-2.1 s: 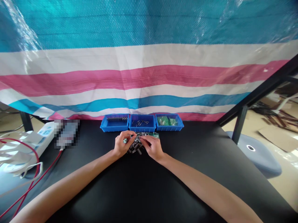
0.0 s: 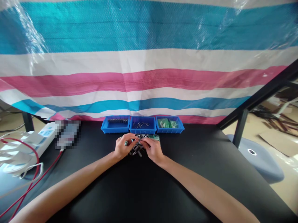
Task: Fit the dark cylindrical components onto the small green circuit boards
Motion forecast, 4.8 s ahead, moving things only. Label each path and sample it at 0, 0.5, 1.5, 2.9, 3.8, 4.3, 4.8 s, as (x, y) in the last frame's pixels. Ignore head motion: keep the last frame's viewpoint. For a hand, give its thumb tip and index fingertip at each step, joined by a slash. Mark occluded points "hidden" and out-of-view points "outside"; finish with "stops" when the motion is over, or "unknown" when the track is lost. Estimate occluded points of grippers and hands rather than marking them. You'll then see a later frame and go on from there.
right hand: (141, 141)/(139, 142) (141, 141)/(139, 139) (142, 140)/(139, 140) (149, 134)/(146, 133) (147, 139)/(149, 141) (143, 141)/(142, 140) (143, 141)/(141, 138)

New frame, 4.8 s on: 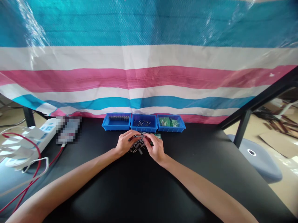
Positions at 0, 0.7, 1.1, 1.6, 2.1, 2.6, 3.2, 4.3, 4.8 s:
small green circuit board: (140, 136) (137, 135) (138, 135) (140, 135) (140, 135) (141, 135) (142, 137) (135, 133) (134, 133)
left hand: (139, 137)/(141, 135) (136, 135)/(136, 133) (137, 136)/(137, 133) (138, 137)/(138, 133) (138, 137)/(138, 133) (139, 138)/(139, 134) (139, 140)/(141, 137) (134, 135)/(133, 132) (134, 135)/(132, 133)
right hand: (145, 138)/(142, 135) (144, 138)/(143, 136) (144, 138)/(142, 136) (144, 138)/(143, 136) (144, 137)/(145, 139) stops

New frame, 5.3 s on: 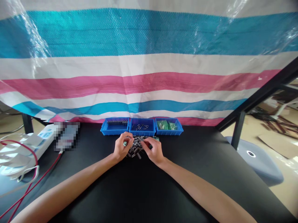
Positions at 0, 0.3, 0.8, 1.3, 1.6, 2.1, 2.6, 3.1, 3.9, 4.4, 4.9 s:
small green circuit board: (133, 138) (134, 139) (139, 140) (136, 140) (137, 139) (138, 143) (135, 135) (120, 121) (122, 122) hidden hidden
dark cylindrical capacitor: (142, 141) (141, 142) (142, 142) (141, 140) (142, 139) (139, 144) (137, 135) hidden hidden hidden hidden
left hand: (132, 140)/(131, 138) (134, 141)/(134, 139) (137, 142)/(139, 139) (134, 142)/(135, 138) (134, 141)/(137, 137) (135, 143)/(136, 140) (133, 135)/(133, 132) (121, 122)/(121, 122) (121, 123)/(122, 121) (134, 139)/(133, 139) (135, 141)/(133, 144)
right hand: (142, 142)/(142, 145) (142, 142)/(141, 143) (142, 142)/(140, 140) (143, 141)/(139, 140) (143, 142)/(140, 138) (139, 145)/(137, 143) (142, 142)/(139, 141) stops

